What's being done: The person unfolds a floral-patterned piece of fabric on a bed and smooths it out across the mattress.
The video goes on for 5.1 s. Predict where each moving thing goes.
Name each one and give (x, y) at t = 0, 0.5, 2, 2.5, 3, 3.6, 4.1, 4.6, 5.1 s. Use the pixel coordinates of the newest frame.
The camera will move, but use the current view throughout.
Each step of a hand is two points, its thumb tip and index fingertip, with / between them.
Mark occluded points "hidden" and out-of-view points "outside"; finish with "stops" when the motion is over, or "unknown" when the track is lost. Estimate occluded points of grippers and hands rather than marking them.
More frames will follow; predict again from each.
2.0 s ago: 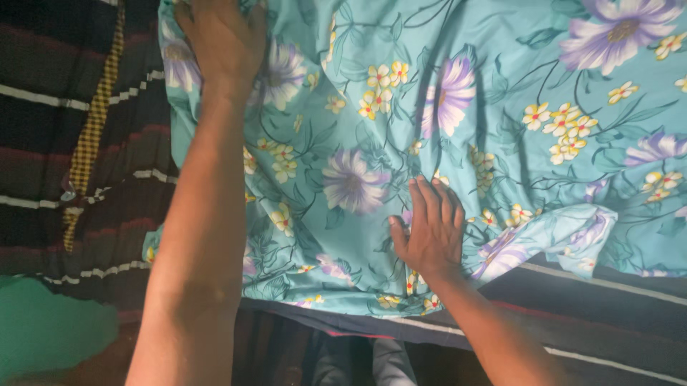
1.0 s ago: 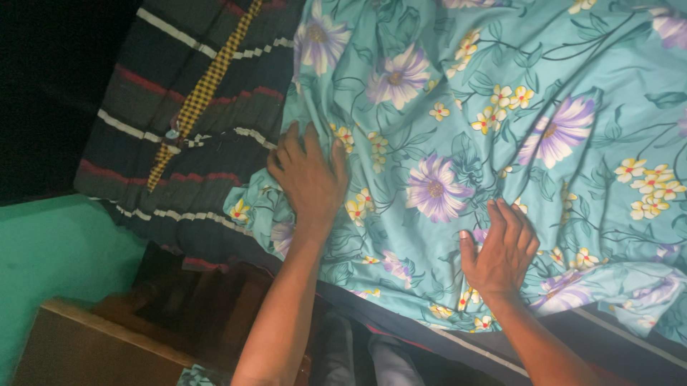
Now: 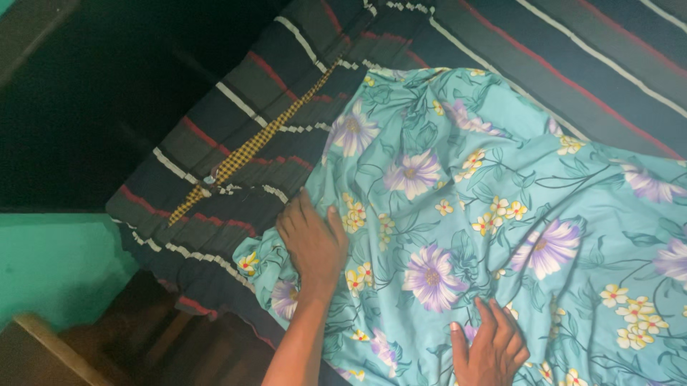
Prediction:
turquoise floral bedsheet: (483, 236) (463, 226) (391, 222) (361, 202) (351, 205) (346, 219) (352, 213) (361, 216) (376, 226)
left hand: (332, 208)/(303, 189) (323, 224)/(307, 211) (128, 245)/(153, 228) (133, 216)/(71, 224) (135, 235)/(83, 247) (92, 279)/(68, 288) (193, 213)/(155, 184) (160, 174)/(174, 191) (170, 199)/(152, 191)
right hand: (453, 324)/(483, 301) (328, 233)/(321, 211) (295, 112)/(287, 109) (238, 83)/(244, 63) (209, 86)/(218, 90) (222, 155)/(211, 115) (216, 120)/(236, 111) unknown

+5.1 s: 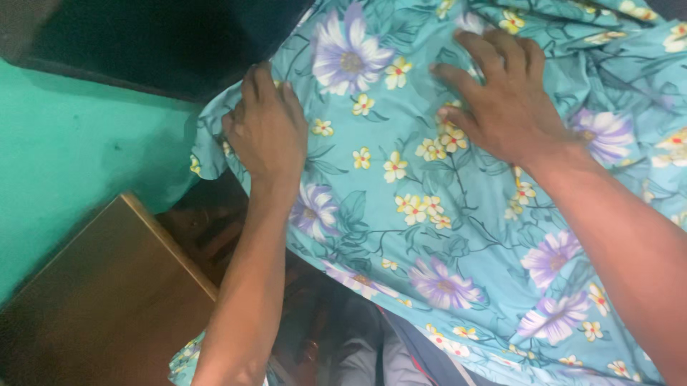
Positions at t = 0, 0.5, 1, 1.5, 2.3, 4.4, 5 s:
turquoise floral bedsheet: (462, 177) (509, 215) (509, 215) (509, 215) (596, 260) hidden (630, 213)
left hand: (290, 84)/(271, 68) (616, 150)/(637, 102) (627, 149)/(641, 106) (631, 148)/(637, 107) (682, 189)/outside unknown
right hand: (448, 113)/(440, 69) (642, 199)/(668, 165) (612, 234)/(639, 188) (617, 235)/(653, 187) (603, 236)/(628, 200) (617, 228)/(645, 192) (609, 229)/(631, 193)

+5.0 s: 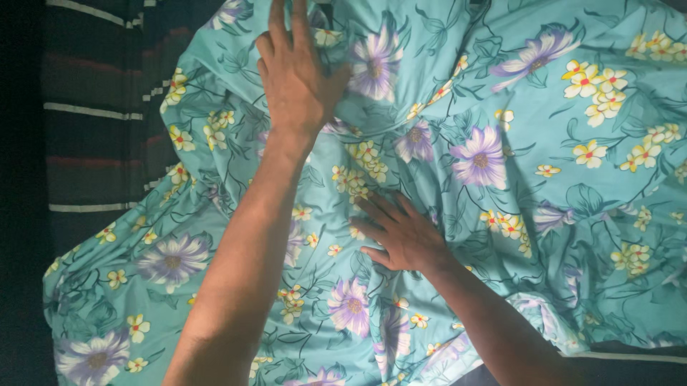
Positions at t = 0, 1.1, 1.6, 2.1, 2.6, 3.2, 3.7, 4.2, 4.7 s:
turquoise floral bedsheet: (408, 182) (408, 189) (403, 199) (397, 205) (361, 223) (381, 207) (380, 211) (370, 222) (349, 239)
left hand: (342, 68)/(313, 22) (323, 125)/(310, 110) (327, 193)/(325, 174) (195, 203)/(200, 195) (80, 339)/(85, 304) (303, 204)/(279, 185) (303, 204)/(267, 186) (283, 210)/(263, 187) (195, 191)/(183, 182)
right hand: (365, 251)/(354, 218) (363, 251)/(353, 218) (363, 250)/(358, 220) (366, 249)/(358, 220) (367, 251)/(356, 218) (365, 249)/(355, 218) (367, 249)/(355, 219) (308, 267)/(276, 244) (306, 263)/(299, 219)

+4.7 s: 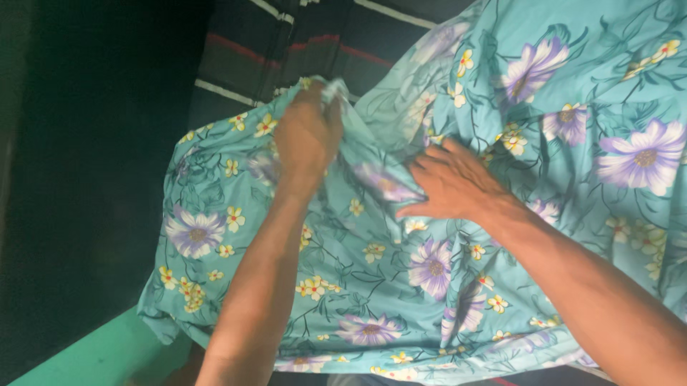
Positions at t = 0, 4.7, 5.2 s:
turquoise floral bedsheet: (462, 198) (303, 104) (319, 131)
left hand: (333, 103)/(323, 91) (220, 99)/(187, 88) (231, 91)/(220, 117)

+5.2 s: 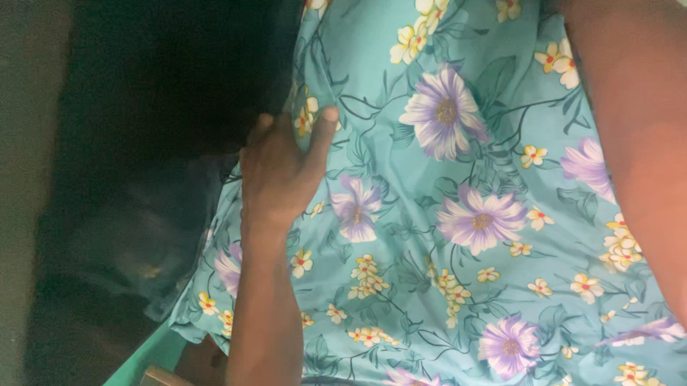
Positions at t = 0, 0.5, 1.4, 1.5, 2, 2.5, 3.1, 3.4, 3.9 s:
turquoise floral bedsheet: (440, 193) (487, 203) (579, 239) (604, 248) (644, 270) outside outside outside (637, 218)
left hand: (334, 115)/(298, 128) (324, 105)/(285, 92) unknown

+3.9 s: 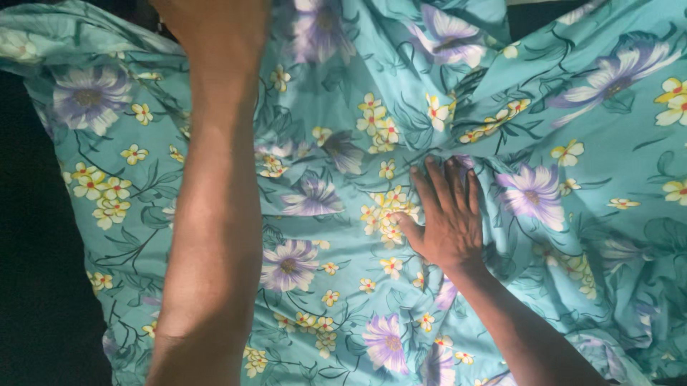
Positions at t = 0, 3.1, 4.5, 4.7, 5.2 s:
turquoise floral bedsheet: (386, 198) (369, 182) (382, 206) stops
left hand: (275, 12)/outside (148, 21)/outside (393, 234)/(368, 204) (390, 240)/(368, 209) (393, 240)/(371, 212)
right hand: (398, 216)/(416, 169) (399, 216)/(414, 172) (392, 214)/(407, 169) (394, 215)/(407, 173) (394, 235)/(395, 197)

